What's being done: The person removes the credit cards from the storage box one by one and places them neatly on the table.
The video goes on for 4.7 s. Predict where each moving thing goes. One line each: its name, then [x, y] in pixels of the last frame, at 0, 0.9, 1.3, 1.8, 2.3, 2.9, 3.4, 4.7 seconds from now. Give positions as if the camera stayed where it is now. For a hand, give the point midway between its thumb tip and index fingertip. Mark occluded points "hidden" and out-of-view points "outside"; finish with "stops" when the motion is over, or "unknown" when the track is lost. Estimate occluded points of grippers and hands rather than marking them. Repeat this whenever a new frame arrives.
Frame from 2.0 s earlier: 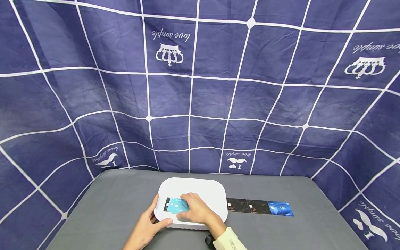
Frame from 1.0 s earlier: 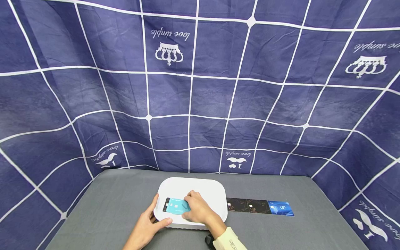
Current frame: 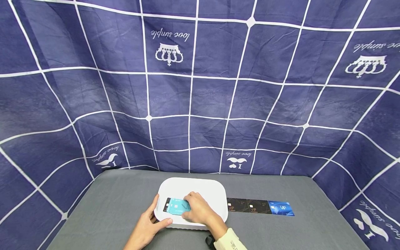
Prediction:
turquoise VIP card: [179, 206] [180, 204] [181, 204] [181, 205] [180, 205] [183, 205] [201, 212] [242, 224]
right hand: [180, 212] [178, 209] [179, 209] [178, 208] [178, 209] [179, 209] [197, 216] [238, 227]

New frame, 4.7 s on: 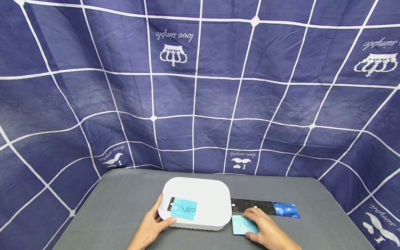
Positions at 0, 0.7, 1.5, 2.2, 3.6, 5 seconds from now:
right hand: [242, 228] [241, 226] [241, 227] [241, 227] [237, 218] [178, 209]

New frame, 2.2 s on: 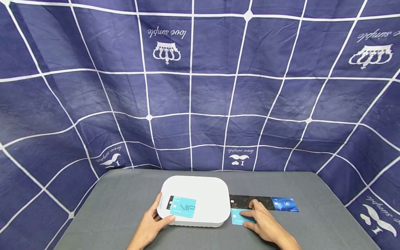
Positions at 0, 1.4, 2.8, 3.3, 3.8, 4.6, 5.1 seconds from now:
right hand: [240, 223] [236, 214] [177, 207] [179, 211] [181, 211] [180, 208] [176, 207]

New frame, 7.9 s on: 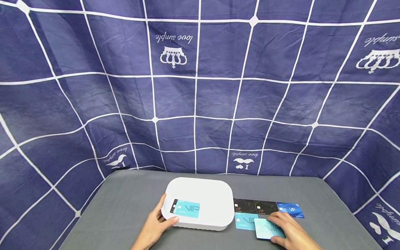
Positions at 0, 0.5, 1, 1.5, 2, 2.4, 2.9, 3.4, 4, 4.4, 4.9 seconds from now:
right hand: [268, 233] [272, 230] [270, 226] [270, 225] [265, 220] [247, 211] [208, 203] [186, 204] [182, 213] [184, 213] [185, 213]

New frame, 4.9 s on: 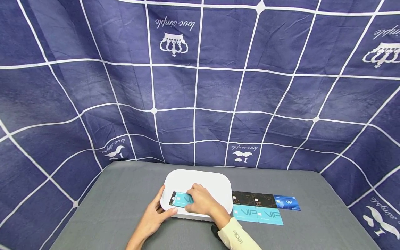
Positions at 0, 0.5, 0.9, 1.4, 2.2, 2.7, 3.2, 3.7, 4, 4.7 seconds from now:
turquoise VIP card: [186, 200] [186, 200] [186, 198] [186, 199] [199, 198] [229, 208] [264, 221] [297, 226] [297, 225] [294, 220]
right hand: [184, 205] [184, 205] [184, 202] [184, 202] [196, 202] [225, 212] [260, 226] [296, 232] [296, 230] [295, 224]

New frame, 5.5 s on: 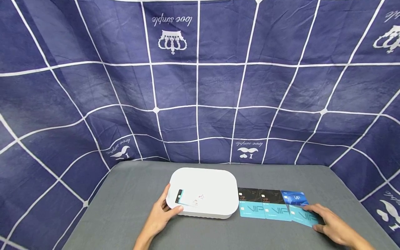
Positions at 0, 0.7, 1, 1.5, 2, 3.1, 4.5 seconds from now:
right hand: [308, 223] [308, 223] [309, 224] [308, 221] [310, 219] [309, 217] [302, 210]

